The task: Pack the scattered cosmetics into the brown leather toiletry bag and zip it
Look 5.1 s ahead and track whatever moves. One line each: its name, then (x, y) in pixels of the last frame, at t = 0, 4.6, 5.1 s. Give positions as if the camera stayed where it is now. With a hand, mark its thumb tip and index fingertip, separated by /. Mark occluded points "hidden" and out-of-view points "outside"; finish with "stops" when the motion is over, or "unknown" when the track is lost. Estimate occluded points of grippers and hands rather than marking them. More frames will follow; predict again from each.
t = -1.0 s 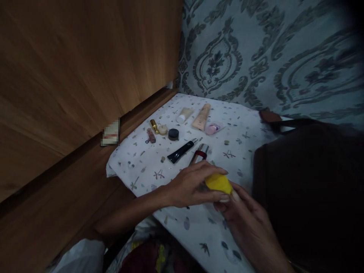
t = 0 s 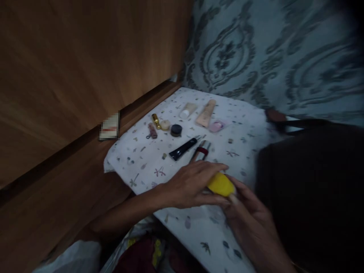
white jar with yellow lid: (221, 185) hidden (248, 187)
smartphone with lit screen: (110, 126) (270, 108) (266, 109)
left hand: (235, 208)/(234, 171) (298, 117)/(280, 109) (260, 197)/(258, 177)

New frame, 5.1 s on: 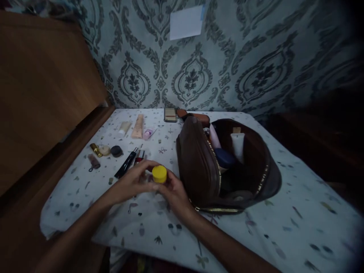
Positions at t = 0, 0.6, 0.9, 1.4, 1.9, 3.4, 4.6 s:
white jar with yellow lid: (159, 176) (156, 173) (185, 173) (254, 171) (249, 172) (239, 176) (239, 176)
left hand: (159, 181)/(161, 167) (156, 173)/(155, 167) unknown
right hand: (155, 182)/(156, 166) (158, 191)/(161, 167) (156, 194)/(153, 187) (155, 199)/(149, 192) (153, 198)/(148, 193) (154, 202)/(145, 194) (154, 204)/(145, 196)

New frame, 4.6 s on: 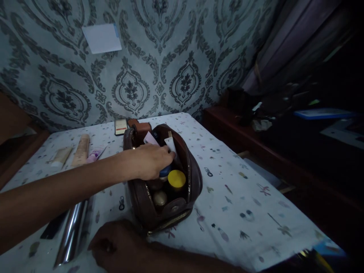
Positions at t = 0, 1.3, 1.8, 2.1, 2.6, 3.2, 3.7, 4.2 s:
peach cosmetic tube: (81, 150) (81, 150) (81, 150) (81, 150) (84, 146) (78, 148) (84, 158) (80, 159)
small pink tube: (95, 155) (95, 155) (95, 155) (95, 155) (95, 155) (98, 165) stops
slim black tube: (54, 225) (54, 225) (45, 214) (20, 234) stops
left hand: (161, 175)/(168, 161) (43, 191)/(48, 191) (60, 216)/(58, 217) (68, 167)/(68, 165) (84, 155)/(81, 150) (94, 160)/(89, 157) (82, 157)/(79, 154) (15, 188)/(14, 185)
right hand: (95, 256)/(84, 248) (98, 241)/(91, 247) (96, 240)/(95, 244) (99, 238)/(97, 242) (99, 240)/(97, 243) (101, 240)/(96, 244) (100, 239)/(99, 242) (90, 244)/(93, 248)

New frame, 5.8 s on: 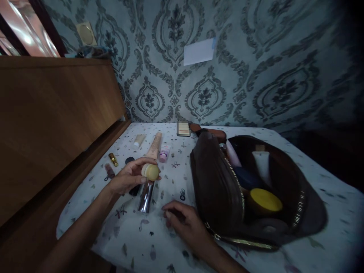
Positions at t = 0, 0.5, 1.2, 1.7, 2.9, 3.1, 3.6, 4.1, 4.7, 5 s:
small round cream-colored jar: (150, 172) (171, 190) (164, 190) (165, 192) (242, 182) (253, 194) hidden hidden (254, 208) hidden
left hand: (148, 181)/(155, 164) (175, 200)/(177, 187) (166, 199)/(171, 185) (171, 202)/(171, 186) (249, 189)/(247, 181) (251, 190)/(254, 191) (242, 202)/(241, 202) (245, 205)/(253, 196) (245, 198)/(240, 196) unknown
right hand: (165, 212)/(162, 213) (175, 199)/(168, 203) (176, 200)/(170, 197) (176, 200)/(171, 197) (174, 208)/(168, 207) (169, 210)/(168, 207) (166, 211)/(165, 210) (166, 213)/(169, 212) stops

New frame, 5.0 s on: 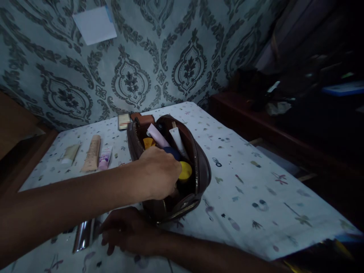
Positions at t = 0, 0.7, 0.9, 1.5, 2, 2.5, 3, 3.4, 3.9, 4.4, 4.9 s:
small dark jar with black lid: hidden hidden hidden hidden (59, 188) (57, 193) (78, 206) (99, 182) (151, 161) (155, 161) (157, 169)
right hand: (99, 240)/(101, 236) (99, 240)/(101, 239) (98, 240)/(101, 239) (93, 237)/(100, 234) (86, 234)/(98, 235) (88, 235)/(98, 236) (89, 237)/(96, 203) (89, 253)/(89, 225) (93, 263)/(95, 240) (92, 256)/(95, 245) (99, 254)/(90, 247)

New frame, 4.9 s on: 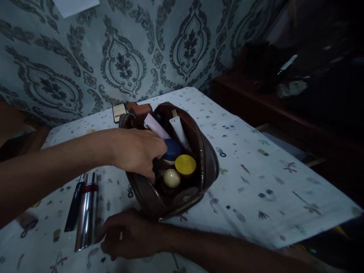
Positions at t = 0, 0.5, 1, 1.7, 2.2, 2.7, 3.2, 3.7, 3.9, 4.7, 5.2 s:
small dark jar with black lid: (156, 165) hidden hidden hidden hidden (155, 149) (157, 157) (174, 176) (170, 175) (190, 161) (184, 163)
left hand: (151, 180)/(152, 166) (158, 180)/(148, 167) (162, 185)/(149, 170) (157, 187)/(149, 179) (153, 180)/(150, 166) (148, 156)/(148, 147) (152, 164)/(149, 150) (164, 182)/(162, 172) (163, 182)/(158, 171) (185, 172)/(185, 158) (149, 137)/(152, 134)
right hand: (100, 255)/(91, 248) (100, 255)/(90, 253) (101, 256)/(93, 254) (104, 262)/(94, 262) (104, 267)/(94, 260) (105, 269)/(96, 261) (105, 269)/(96, 260) (104, 272)/(95, 265) outside/(96, 265) outside/(96, 262) (107, 269)/(97, 264)

